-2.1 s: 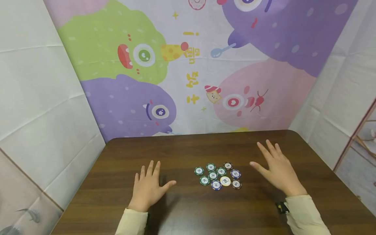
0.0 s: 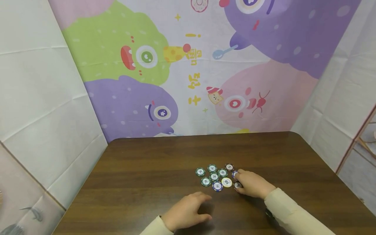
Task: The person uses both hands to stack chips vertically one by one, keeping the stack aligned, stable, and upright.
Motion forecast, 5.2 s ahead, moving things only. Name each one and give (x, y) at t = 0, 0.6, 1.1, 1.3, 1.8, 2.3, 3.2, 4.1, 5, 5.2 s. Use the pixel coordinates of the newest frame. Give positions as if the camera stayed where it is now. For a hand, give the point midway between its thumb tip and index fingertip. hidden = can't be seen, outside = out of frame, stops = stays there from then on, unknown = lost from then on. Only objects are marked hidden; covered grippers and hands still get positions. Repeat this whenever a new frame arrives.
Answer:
brown poker chip: (238, 186) (237, 190) (226, 202) (223, 206) (216, 212) (213, 214) stops
left hand: (208, 203) (209, 206) (209, 206) (210, 207) (212, 211) (210, 213) stops
right hand: (233, 184) (232, 188) (223, 198) (219, 202) (214, 209) (210, 212) (218, 190) (227, 177) (226, 182) (225, 182)

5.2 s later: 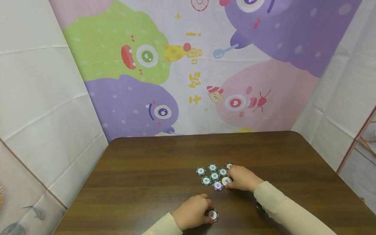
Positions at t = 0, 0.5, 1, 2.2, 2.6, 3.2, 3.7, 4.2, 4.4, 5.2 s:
white and yellow poker chip: (226, 181) (226, 181) (227, 181) (222, 199) (219, 208) (215, 213) stops
right hand: (226, 181) (225, 181) (226, 180) (219, 196) (217, 205) (214, 211) (211, 210) (211, 209) (213, 206) (228, 170)

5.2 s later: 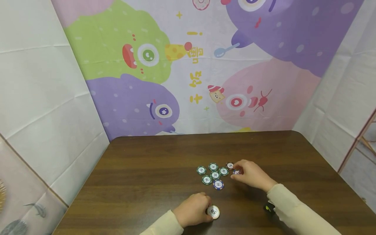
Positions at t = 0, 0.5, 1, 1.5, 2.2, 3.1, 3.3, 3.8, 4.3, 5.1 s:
purple poker chip: (237, 172) (237, 172) (237, 174) (237, 174) (237, 174) (227, 190) (225, 196) (219, 204) (215, 209) (214, 210)
right hand: (228, 169) (234, 166) (234, 171) (234, 173) (234, 173) (224, 187) (221, 192) (216, 201) (212, 206) (212, 203)

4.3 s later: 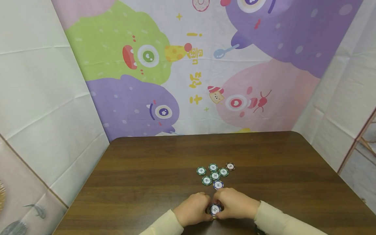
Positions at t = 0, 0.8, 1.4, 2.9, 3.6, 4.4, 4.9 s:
purple poker chip: (219, 185) (219, 185) (219, 185) (219, 185) (219, 191) (217, 205) (214, 208)
right hand: (212, 207) (212, 204) (218, 182) (219, 184) (217, 188) (214, 202) (211, 205)

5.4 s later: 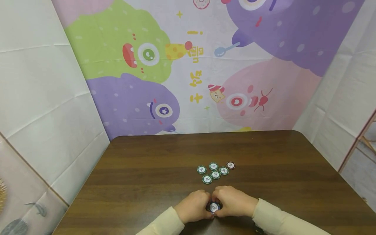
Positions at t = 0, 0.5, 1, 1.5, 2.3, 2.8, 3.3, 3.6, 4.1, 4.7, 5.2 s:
brown poker chip: (230, 165) (230, 165) (230, 165) (230, 165) (230, 165) (231, 165) (231, 165) (232, 166) (233, 165) (225, 177) (219, 195)
right hand: (212, 205) (212, 205) (214, 187) (224, 166) (228, 161) (226, 163) (226, 164) (228, 164) (229, 164) (221, 174) (216, 192)

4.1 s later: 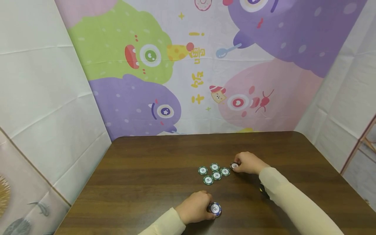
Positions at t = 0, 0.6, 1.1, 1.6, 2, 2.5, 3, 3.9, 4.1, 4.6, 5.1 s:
brown poker chip: (234, 166) (226, 178) (221, 196) (217, 206) stops
right hand: (230, 165) (222, 175) (217, 193) (214, 203) (213, 205) (213, 205) (213, 205) (220, 171) stops

